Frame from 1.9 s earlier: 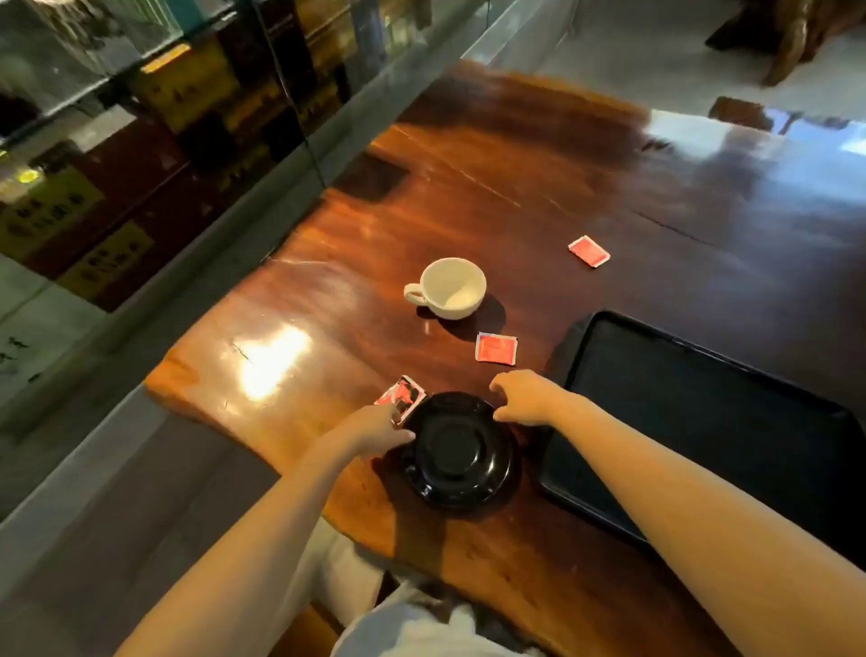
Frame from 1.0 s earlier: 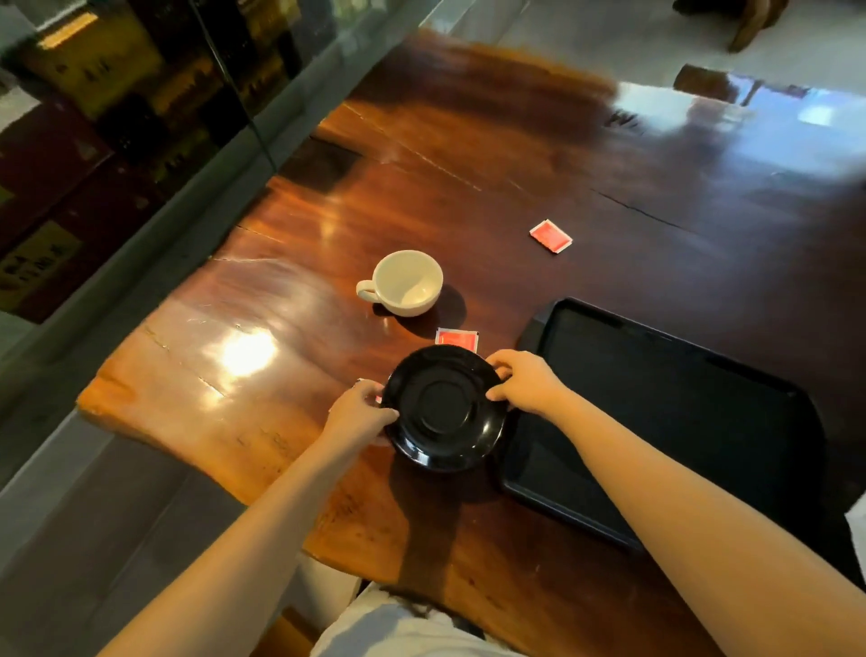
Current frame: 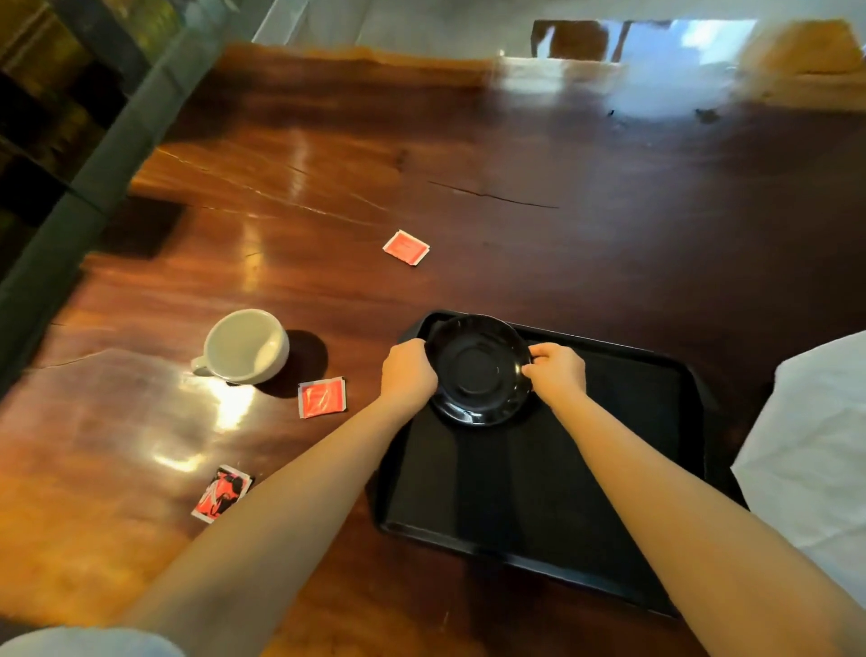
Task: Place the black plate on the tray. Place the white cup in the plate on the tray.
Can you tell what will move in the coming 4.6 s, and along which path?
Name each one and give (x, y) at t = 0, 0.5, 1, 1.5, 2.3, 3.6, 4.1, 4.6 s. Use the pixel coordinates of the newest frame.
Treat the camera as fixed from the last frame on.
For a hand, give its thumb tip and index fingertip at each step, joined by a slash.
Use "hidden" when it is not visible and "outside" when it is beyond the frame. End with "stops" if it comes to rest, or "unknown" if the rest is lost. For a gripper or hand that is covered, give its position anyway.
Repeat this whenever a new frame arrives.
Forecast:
black plate: (476, 370) (480, 373) (480, 378) (480, 378) (471, 387) stops
white cup: (246, 347) (246, 347) (246, 347) (246, 347) (246, 347) (309, 328) (460, 344) (484, 363)
left hand: (420, 368)/(429, 358) (423, 364)/(429, 362) (425, 370)/(427, 358) (415, 371)/(409, 352) (222, 449)/(217, 423) (255, 340)/(265, 327) (396, 348)/(402, 341) (422, 352)/(438, 344)
right hand: (531, 370)/(525, 353) (533, 376)/(528, 358) (529, 378)/(528, 360) (520, 396)/(536, 349) (330, 425)/(333, 374) (303, 374)/(329, 317) (449, 394)/(489, 331) (465, 405)/(522, 363)

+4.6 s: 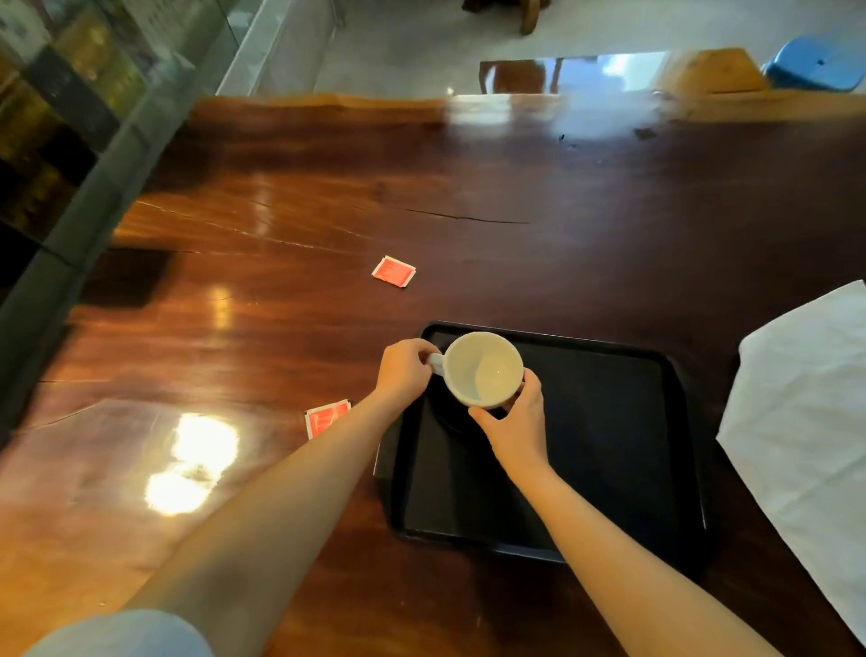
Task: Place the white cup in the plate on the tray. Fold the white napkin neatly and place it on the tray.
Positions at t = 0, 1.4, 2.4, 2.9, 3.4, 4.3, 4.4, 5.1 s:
white cloth napkin: (812, 427) (812, 427) (812, 427) outside outside outside outside outside
left hand: (424, 365)/(437, 357) (420, 365)/(432, 343) (605, 400)/(612, 383) (758, 446)/(749, 445) (756, 413)/(738, 403) (792, 355)/(790, 333) (768, 318)/(768, 307) (807, 428)/(799, 387)
right hand: (471, 409)/(518, 364) (482, 416)/(523, 371) (731, 477)/(750, 457) (847, 471)/(848, 442) outside (850, 459)/outside (851, 460)/outside (845, 453)/(858, 410)

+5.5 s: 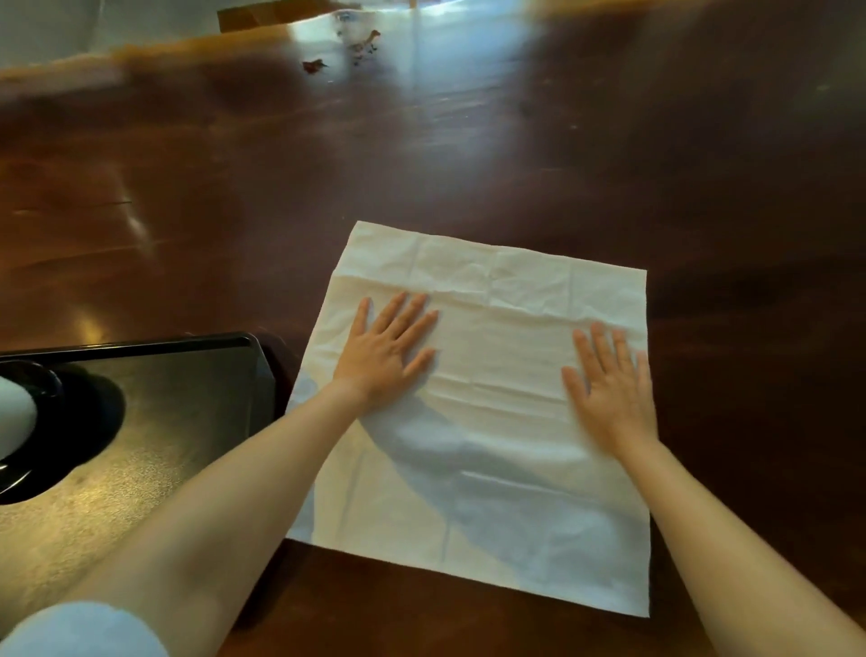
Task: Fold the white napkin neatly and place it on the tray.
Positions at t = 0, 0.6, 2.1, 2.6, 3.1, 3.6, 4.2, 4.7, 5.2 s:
white cloth napkin: (484, 404) (498, 393) (471, 264) (458, 246) (466, 250) (464, 263) (465, 254) stops
left hand: (429, 349)/(432, 308) (456, 395)/(454, 349) (311, 227)/(322, 239) (329, 219)/(316, 193) (372, 237)/(351, 211) (537, 258)/(524, 225) (384, 275)/(358, 239) (369, 337)/(389, 300) (332, 300)/(329, 317)
right hand: (569, 368)/(584, 328) (580, 465)/(632, 437) (607, 213)/(607, 217) (522, 180)/(535, 161) (475, 228)/(482, 199) (539, 228)/(551, 199) (539, 235)/(545, 203) (526, 328)/(505, 279) (608, 282)/(604, 287)

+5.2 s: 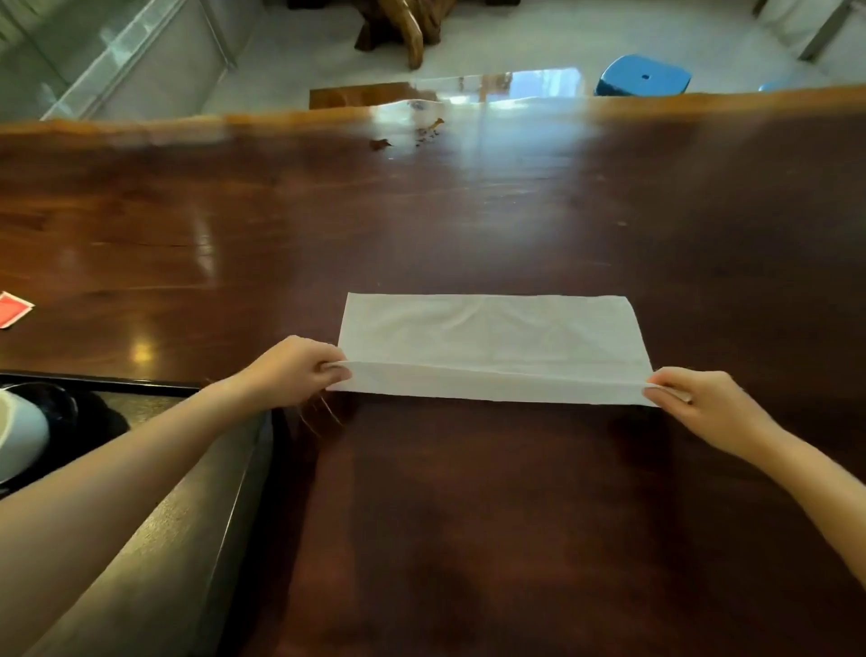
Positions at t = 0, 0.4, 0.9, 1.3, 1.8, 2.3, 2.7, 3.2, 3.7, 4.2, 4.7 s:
white cloth napkin: (492, 350) (495, 339) (487, 341) (489, 344) (488, 351) (482, 370) (487, 364) (602, 108) (605, 60) (513, 443) (516, 381)
left hand: (349, 369)/(342, 386) (350, 294)/(356, 308) (363, 298)/(343, 280) (430, 322)/(409, 291) (409, 324)/(383, 289) (489, 380)/(493, 339) (524, 378)/(526, 332) outside outside (495, 535)/(502, 530) (496, 306)/(500, 299)
right hand: (646, 393)/(642, 398) (635, 301)/(635, 308) (584, 283)/(606, 264) (471, 328)/(468, 296) (579, 347)/(593, 315) (604, 426)/(658, 417) (619, 385)/(615, 383) outside outside (565, 526)/(556, 518) (557, 303)/(548, 296)

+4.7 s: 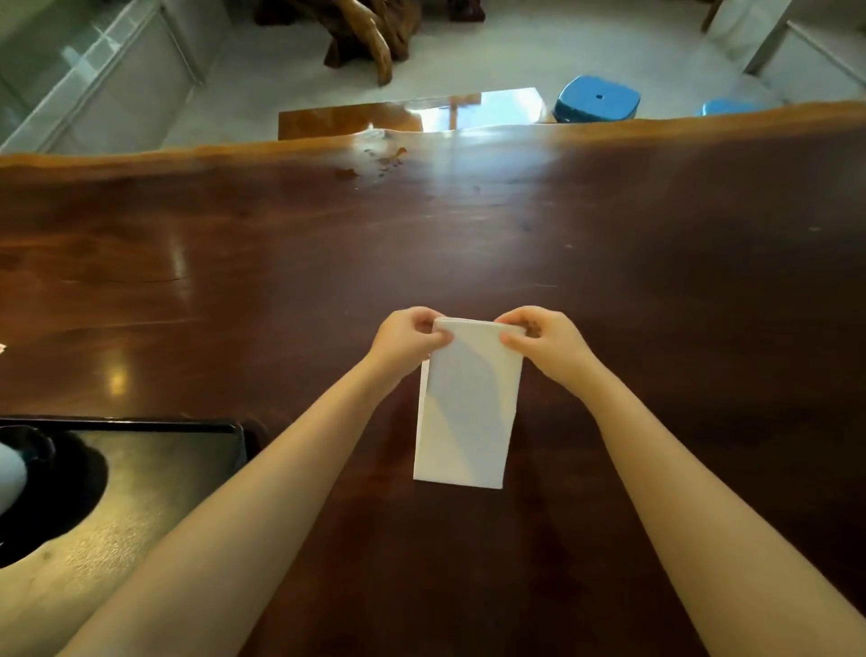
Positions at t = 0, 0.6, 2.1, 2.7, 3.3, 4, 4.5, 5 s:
white cloth napkin: (468, 404) (459, 401) (453, 389) (445, 391) (442, 387) (401, 388) stops
left hand: (448, 337)/(451, 330) (426, 329)/(434, 325) (444, 430)/(440, 382) (430, 407)/(411, 371) (439, 394)/(434, 355) (364, 402)/(349, 364) (368, 398)/(357, 368) (393, 371)/(408, 353)
right hand: (502, 332)/(493, 326) (482, 331)/(475, 329) (448, 363)/(457, 326) (443, 371)/(436, 337) (501, 371)/(511, 356) (414, 377)/(422, 360) (388, 419)/(386, 392) (378, 450)/(381, 403)

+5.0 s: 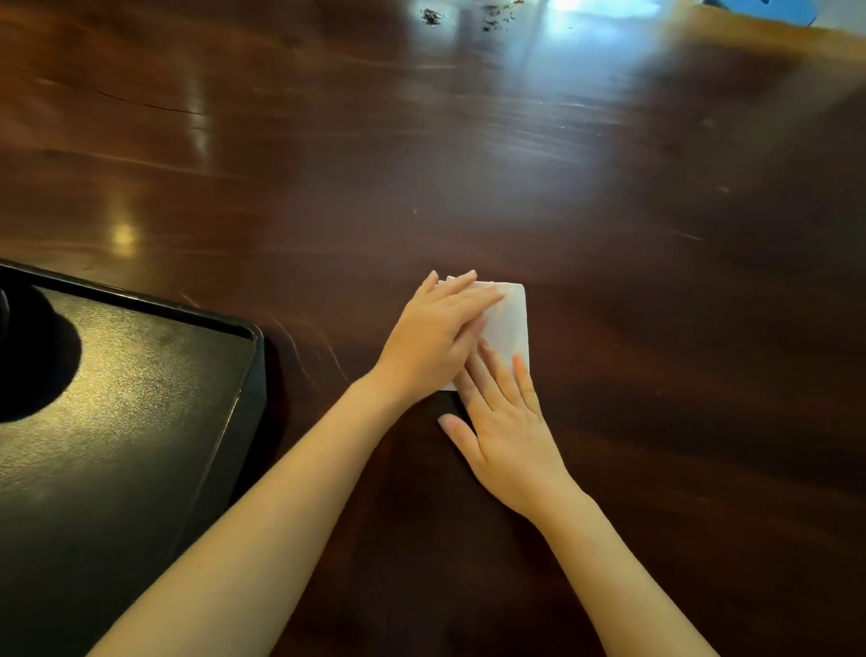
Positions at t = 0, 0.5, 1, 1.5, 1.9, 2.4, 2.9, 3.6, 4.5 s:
white cloth napkin: (484, 335) (486, 336) (479, 344) (480, 341) (477, 343) (463, 339) (526, 318) (517, 357) (203, 348)
left hand: (478, 307)/(500, 287) (481, 288)/(496, 241) (467, 328)/(456, 279) (467, 331)/(458, 282) (448, 324)/(453, 268) (478, 405)/(462, 337) (493, 302)/(502, 299) (471, 303)/(470, 351) (83, 287)/(146, 343)
right hand: (442, 410)/(450, 346) (551, 304)/(556, 261) (486, 335)/(500, 282) (500, 306)/(516, 261) (535, 347)/(545, 297) (516, 396)/(501, 367) (552, 242)/(533, 255) (579, 298)/(565, 345) (277, 284)/(270, 366)

